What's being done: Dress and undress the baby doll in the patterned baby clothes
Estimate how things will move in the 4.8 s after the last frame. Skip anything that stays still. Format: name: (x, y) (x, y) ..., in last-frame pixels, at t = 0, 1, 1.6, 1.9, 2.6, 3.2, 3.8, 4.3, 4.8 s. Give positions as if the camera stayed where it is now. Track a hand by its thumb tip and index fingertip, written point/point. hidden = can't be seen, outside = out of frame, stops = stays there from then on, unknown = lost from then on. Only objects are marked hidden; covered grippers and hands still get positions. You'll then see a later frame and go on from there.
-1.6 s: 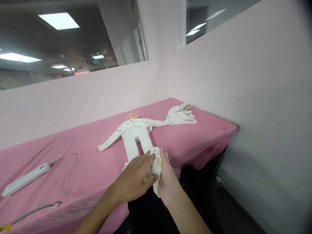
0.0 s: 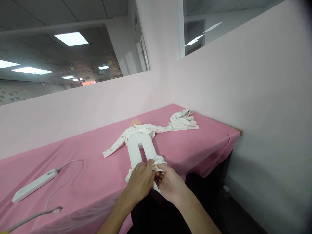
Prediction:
patterned baby pants: (153, 167) (154, 169) (156, 169) (156, 170) (151, 169) (149, 170) (147, 171) (145, 169) (143, 169)
left hand: (152, 172)/(155, 170) (152, 170)/(154, 175) (152, 171)/(159, 168) (152, 169)/(159, 167) (154, 168)/(158, 164) (151, 164)/(155, 158) (131, 173)/(136, 170) (132, 156)/(132, 161) (129, 155)/(129, 161)
right hand: (157, 164)/(159, 167) (157, 169)/(161, 167) (158, 173)/(163, 168) (160, 182)/(160, 168) (164, 171)/(159, 169) (163, 169)/(165, 162) (166, 154)/(161, 148) (156, 152)/(157, 156) (138, 157)/(138, 159)

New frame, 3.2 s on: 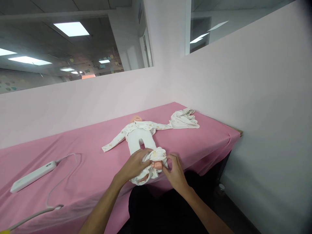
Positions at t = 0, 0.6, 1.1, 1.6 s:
left hand: (151, 160)/(155, 154) (131, 167)/(135, 165) (132, 151)/(132, 156) (129, 150)/(129, 156)
right hand: (163, 165)/(165, 158) (166, 150)/(161, 145) (157, 148)/(157, 152) (138, 152)/(138, 154)

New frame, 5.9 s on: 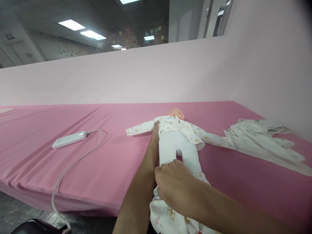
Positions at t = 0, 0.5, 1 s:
patterned baby pants: (176, 211) (181, 185) (179, 189)
right hand: (164, 187)/(169, 197) (168, 139)/(173, 143) (185, 160)/(190, 169)

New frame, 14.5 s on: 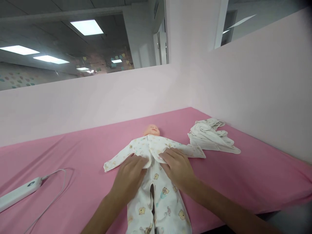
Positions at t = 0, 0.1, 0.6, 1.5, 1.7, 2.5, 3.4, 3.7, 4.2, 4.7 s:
patterned baby shirt: (153, 148) (152, 153) (150, 152) (153, 156) (153, 157) (151, 157) (152, 158) (152, 157) (148, 156) (151, 157)
left hand: (142, 167)/(148, 166) (148, 176)/(150, 182) (139, 138)/(143, 141) (150, 137)/(152, 140) (150, 137)/(153, 137) (144, 142)/(143, 145) (147, 145)/(149, 147) (148, 144)/(149, 147) (144, 144)/(143, 147) (148, 156)/(151, 155)
right hand: (164, 160)/(162, 165) (159, 172)/(160, 179) (151, 137)/(153, 137) (154, 135)/(152, 137) (156, 134)/(155, 137) (156, 143)/(156, 147) (154, 144)/(156, 146) (153, 143)/(155, 147) (151, 152)/(152, 154) (160, 153)/(158, 157)

